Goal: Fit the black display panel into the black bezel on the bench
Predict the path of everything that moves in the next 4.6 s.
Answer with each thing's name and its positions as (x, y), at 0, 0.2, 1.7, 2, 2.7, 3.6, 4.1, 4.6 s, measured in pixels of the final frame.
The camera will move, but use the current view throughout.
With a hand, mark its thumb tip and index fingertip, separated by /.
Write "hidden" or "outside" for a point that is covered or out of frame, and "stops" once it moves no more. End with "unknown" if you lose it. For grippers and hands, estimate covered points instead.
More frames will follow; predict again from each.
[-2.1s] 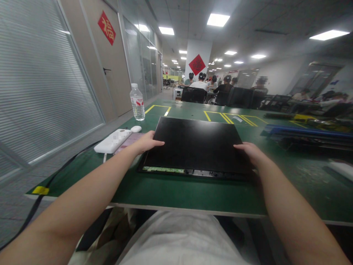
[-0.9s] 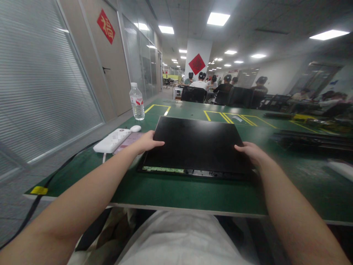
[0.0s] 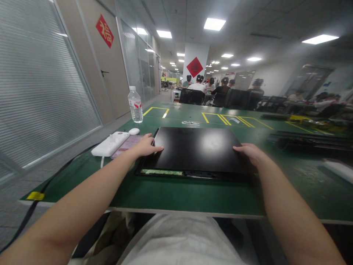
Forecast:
right hand: (230, 148)/(231, 145) (231, 148)/(232, 146) (232, 153)/(230, 146) (232, 153)/(229, 147) (235, 149)/(231, 143) (234, 151)/(233, 148) (236, 148)/(237, 143) (238, 147)/(236, 144)

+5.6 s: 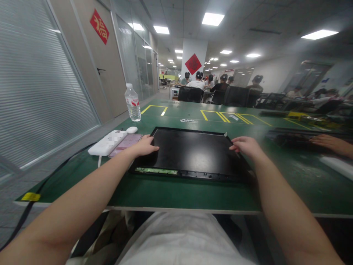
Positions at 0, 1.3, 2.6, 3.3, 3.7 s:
right hand: (233, 145)/(231, 144) (229, 174)/(219, 147) (232, 178)/(218, 148) (232, 177)/(218, 148) (231, 175)/(218, 148)

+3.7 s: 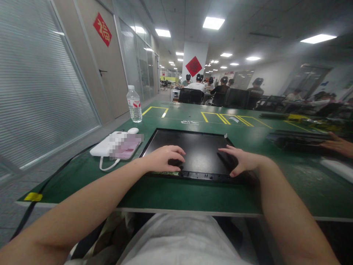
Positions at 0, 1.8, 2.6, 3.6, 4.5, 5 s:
left hand: (179, 170)/(184, 165) (144, 148)/(154, 146) unknown
right hand: (231, 177)/(219, 149) (241, 157)/(233, 154) stops

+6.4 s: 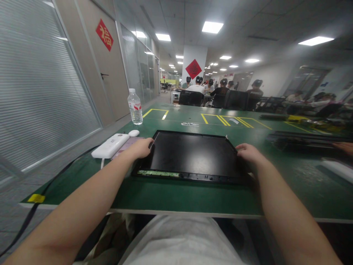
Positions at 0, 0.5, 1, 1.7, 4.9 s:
black display panel: (193, 152) (195, 148) (193, 147) (192, 149) (263, 140)
black rectangular bezel: (190, 177) (191, 172) (190, 168) (189, 170) (191, 175)
left hand: (147, 150)/(155, 144) (156, 145)/(161, 135) (158, 135)/(157, 132) (161, 143)/(160, 138) (164, 154)/(162, 146)

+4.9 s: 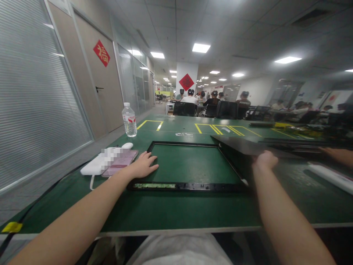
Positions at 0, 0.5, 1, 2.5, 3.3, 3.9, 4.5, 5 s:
black display panel: (254, 148) (251, 148) (249, 149) (206, 141) (186, 149) (181, 153) (183, 155) (185, 156)
left hand: (158, 166)/(156, 158) (158, 166)/(157, 159) (158, 166)/(157, 159) (145, 139)/(150, 141) (145, 149)/(148, 139) (146, 149)/(144, 145) (153, 153)/(148, 149) (156, 156)/(150, 151)
right hand: (263, 152)/(267, 148) (256, 155)/(259, 151) (251, 155)/(254, 151) (247, 143)/(246, 139) (230, 154)/(227, 154) (229, 153)/(227, 152) (229, 155)/(230, 154) (230, 155)/(231, 154)

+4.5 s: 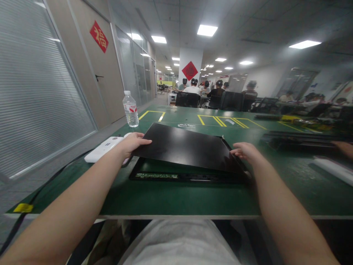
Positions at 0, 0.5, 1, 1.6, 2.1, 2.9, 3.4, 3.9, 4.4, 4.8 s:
left hand: (155, 143)/(150, 139) (158, 146)/(152, 141) (159, 147)/(153, 143) (156, 145)/(151, 141) (156, 145)/(151, 142) (159, 149)/(153, 144) (159, 149)/(152, 145) (159, 150)/(152, 147) (158, 149)/(152, 146) (157, 148)/(152, 145)

